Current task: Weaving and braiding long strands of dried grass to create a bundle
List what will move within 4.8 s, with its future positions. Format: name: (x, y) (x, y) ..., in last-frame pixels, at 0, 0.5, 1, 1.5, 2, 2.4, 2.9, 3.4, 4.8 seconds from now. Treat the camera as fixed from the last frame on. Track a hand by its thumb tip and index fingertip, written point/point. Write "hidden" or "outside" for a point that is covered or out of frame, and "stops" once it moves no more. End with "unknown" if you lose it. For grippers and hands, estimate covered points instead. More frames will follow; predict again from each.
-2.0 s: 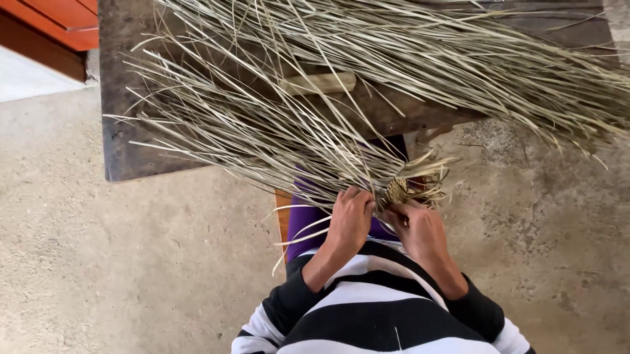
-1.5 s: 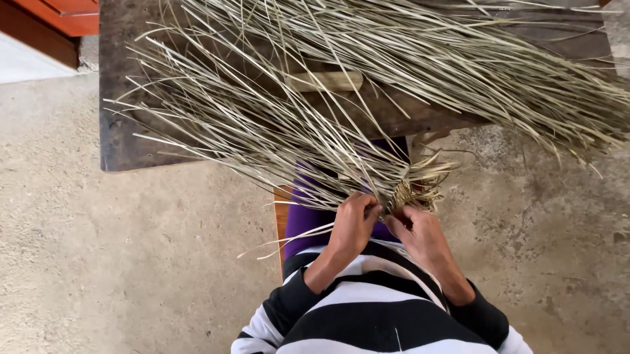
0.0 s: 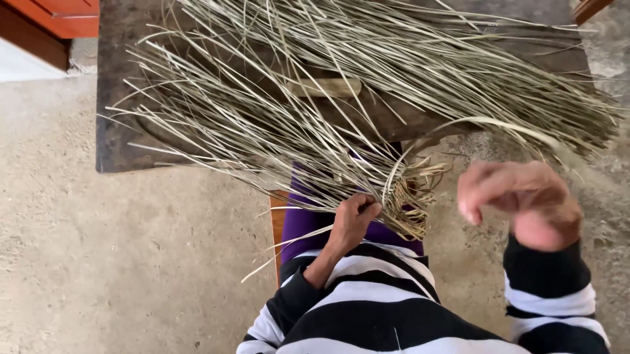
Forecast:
partly woven dried grass braid with long loose strands: (330, 169) (331, 168) (334, 169) (336, 165) (336, 168) (335, 166) (336, 167) (337, 168) (344, 167)
right hand: (528, 235)/(443, 190) (379, 205)/(383, 195) (385, 218)/(398, 211) (379, 190)/(382, 182) (375, 197)/(382, 201) (388, 215)/(385, 215) (362, 187)/(370, 186) (373, 199)/(379, 201) (384, 193)/(394, 201)

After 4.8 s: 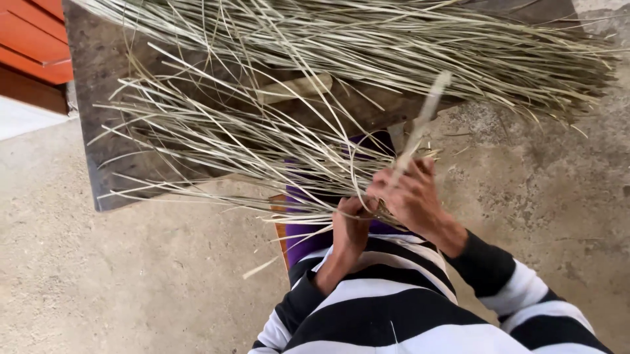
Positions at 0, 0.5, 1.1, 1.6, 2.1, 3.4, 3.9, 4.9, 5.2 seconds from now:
left hand: (376, 202)/(376, 208) (377, 199)/(373, 202) (380, 199)/(375, 204) (383, 201)/(384, 201) (374, 193)/(378, 197) (330, 145)/(325, 152) (169, 93)/(119, 94) (380, 200)/(378, 207) (380, 198)/(378, 202)
right hand: (367, 188)/(379, 194) (389, 212)/(382, 207) (391, 217)/(387, 216) (394, 208)/(376, 216) (469, 239)/(453, 242) (375, 219)/(380, 229) (378, 212)/(384, 225) (382, 217)/(386, 229) (387, 220)/(389, 215)

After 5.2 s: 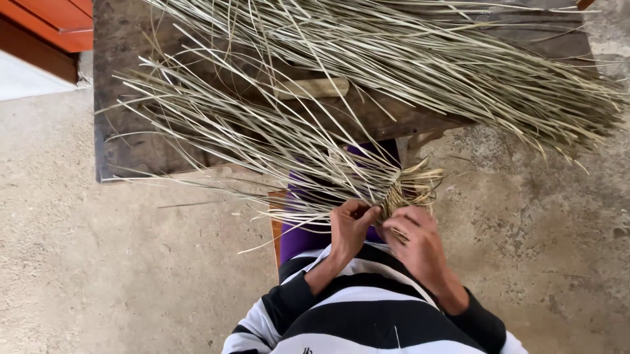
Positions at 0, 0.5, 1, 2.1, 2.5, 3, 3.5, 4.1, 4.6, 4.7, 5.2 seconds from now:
left hand: (379, 208)/(375, 211) (373, 213)/(376, 209) (380, 210)/(377, 214) (377, 205)/(375, 213) (350, 232)/(335, 223) (379, 209)/(366, 210) (370, 205)/(368, 207) (373, 210)/(370, 214) stops
right hand: (383, 230)/(385, 225) (379, 208)/(380, 211) (379, 204)/(379, 207) (264, 291)/(237, 289) (379, 231)/(388, 237) (380, 228)/(381, 234) (381, 231)/(379, 235) (391, 221)/(391, 218) (391, 218)/(389, 214) (389, 215)/(383, 213) (441, 133)/(430, 124)

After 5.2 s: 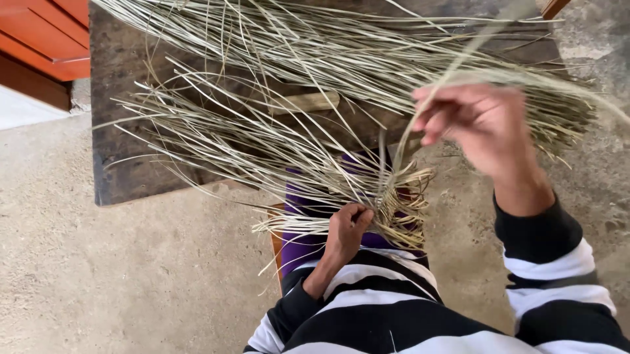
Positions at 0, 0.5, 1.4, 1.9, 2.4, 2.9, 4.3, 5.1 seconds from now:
right hand: (427, 135)/(415, 128) (365, 211)/(381, 208) (369, 178)/(374, 174) (364, 219)/(370, 219) (376, 233)/(376, 237) (376, 233)/(376, 236) (376, 227)/(378, 229) (390, 226)/(389, 220)

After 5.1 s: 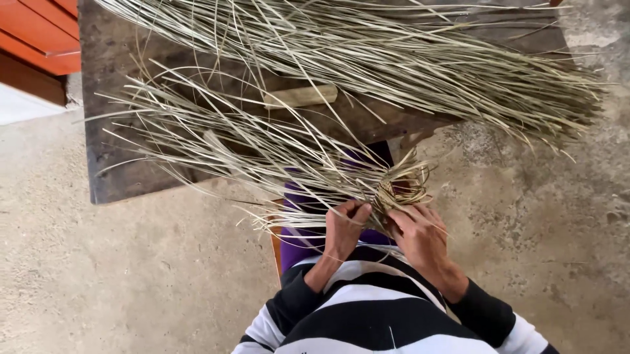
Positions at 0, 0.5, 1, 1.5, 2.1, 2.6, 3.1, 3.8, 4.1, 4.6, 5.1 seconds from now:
left hand: (373, 205)/(373, 210) (371, 204)/(370, 213) (378, 208)/(372, 211) (375, 210)/(361, 195) (322, 131)/(330, 121) (273, 96)/(269, 90) (358, 204)/(355, 205) (367, 207)/(366, 210) (367, 206)/(371, 213) (360, 212)/(358, 209) (341, 217)/(339, 219)
right hand: (390, 222)/(389, 216) (390, 219)/(390, 217) (391, 218)/(380, 219) (365, 232)/(374, 239) (373, 240)/(375, 235) (467, 297)/(465, 300) (392, 212)/(390, 211) (367, 203)/(369, 203) (372, 205)/(374, 210) (334, 232)/(334, 236) (330, 246)/(327, 240)

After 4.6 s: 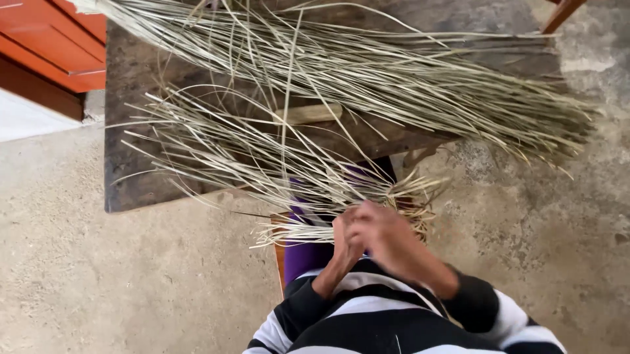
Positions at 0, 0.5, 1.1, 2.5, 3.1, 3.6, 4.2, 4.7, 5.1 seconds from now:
left hand: (363, 221)/(361, 219) (345, 225)/(342, 228) (373, 215)/(370, 218) (364, 219)/(364, 219) (365, 222)/(367, 223) (360, 219)/(360, 219) (361, 217)/(365, 215) (366, 220)/(364, 229) (364, 215)/(359, 229)
right hand: (338, 240)/(338, 244) (335, 251)/(332, 245) (373, 234)/(379, 237) (374, 229)/(383, 222) (369, 239)/(374, 241) (354, 205)/(367, 213) (365, 220)/(373, 229) (361, 202)/(364, 208) (368, 233)/(371, 233)

